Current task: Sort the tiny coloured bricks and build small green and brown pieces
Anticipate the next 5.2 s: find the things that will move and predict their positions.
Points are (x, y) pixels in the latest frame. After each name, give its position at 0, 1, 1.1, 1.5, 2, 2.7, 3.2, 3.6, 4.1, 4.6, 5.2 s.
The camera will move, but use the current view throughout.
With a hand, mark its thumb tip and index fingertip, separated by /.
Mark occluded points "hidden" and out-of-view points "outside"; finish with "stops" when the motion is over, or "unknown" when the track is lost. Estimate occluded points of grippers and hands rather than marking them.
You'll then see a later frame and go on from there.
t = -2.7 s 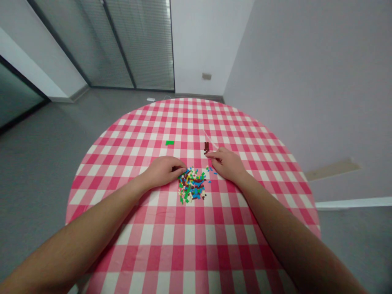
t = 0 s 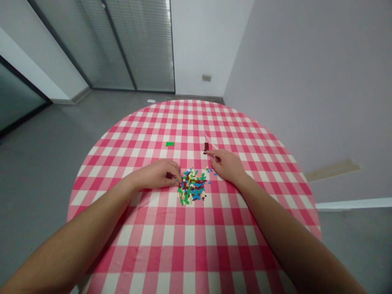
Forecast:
tiny green brick: (179, 182) (177, 159) (175, 155) hidden hidden hidden (165, 148) stops
left hand: (181, 183)/(181, 187) (175, 163)/(178, 160) (174, 159)/(175, 156) (167, 157)/(173, 151) (169, 157)/(173, 153) (172, 154)/(172, 150) (162, 147)/(161, 152) (163, 149)/(165, 150) (164, 151)/(167, 151) (164, 150)/(166, 149) (169, 152)/(171, 152)

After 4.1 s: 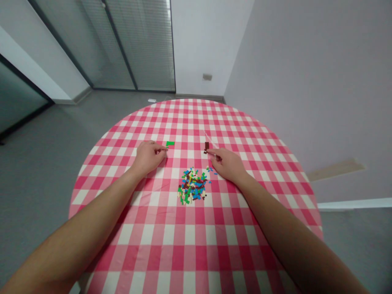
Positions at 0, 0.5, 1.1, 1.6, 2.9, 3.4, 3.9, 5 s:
tiny green brick: hidden hidden hidden (186, 173) (165, 150) (167, 147) stops
left hand: (164, 150)/(167, 150) (164, 150)/(167, 148) (169, 152)/(172, 151) (185, 174)/(188, 173) (160, 152)/(165, 150) (164, 149)/(164, 152) (162, 151)/(167, 150) (178, 165)/(183, 166)

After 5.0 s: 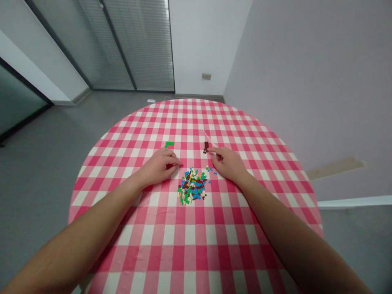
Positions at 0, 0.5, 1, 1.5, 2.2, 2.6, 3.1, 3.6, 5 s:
tiny green brick: hidden hidden (183, 175) (166, 152) stops
left hand: (178, 165)/(183, 166) (178, 177)/(185, 177) (183, 176)/(185, 179) (166, 151)/(167, 153) (168, 151)/(168, 152) (162, 150)/(164, 151) stops
right hand: (213, 156)/(208, 151) (210, 162)/(206, 163) stops

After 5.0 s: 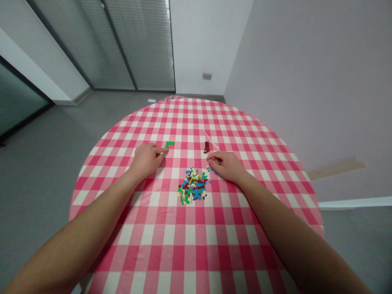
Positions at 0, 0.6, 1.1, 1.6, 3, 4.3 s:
small green brick: hidden (181, 192) (182, 192) (181, 192) (171, 155) (171, 149)
left hand: (163, 152)/(167, 150) (182, 185)/(185, 187) (181, 192)/(183, 195) (180, 193)/(178, 195) (169, 154)/(171, 155) (172, 160)/(172, 161)

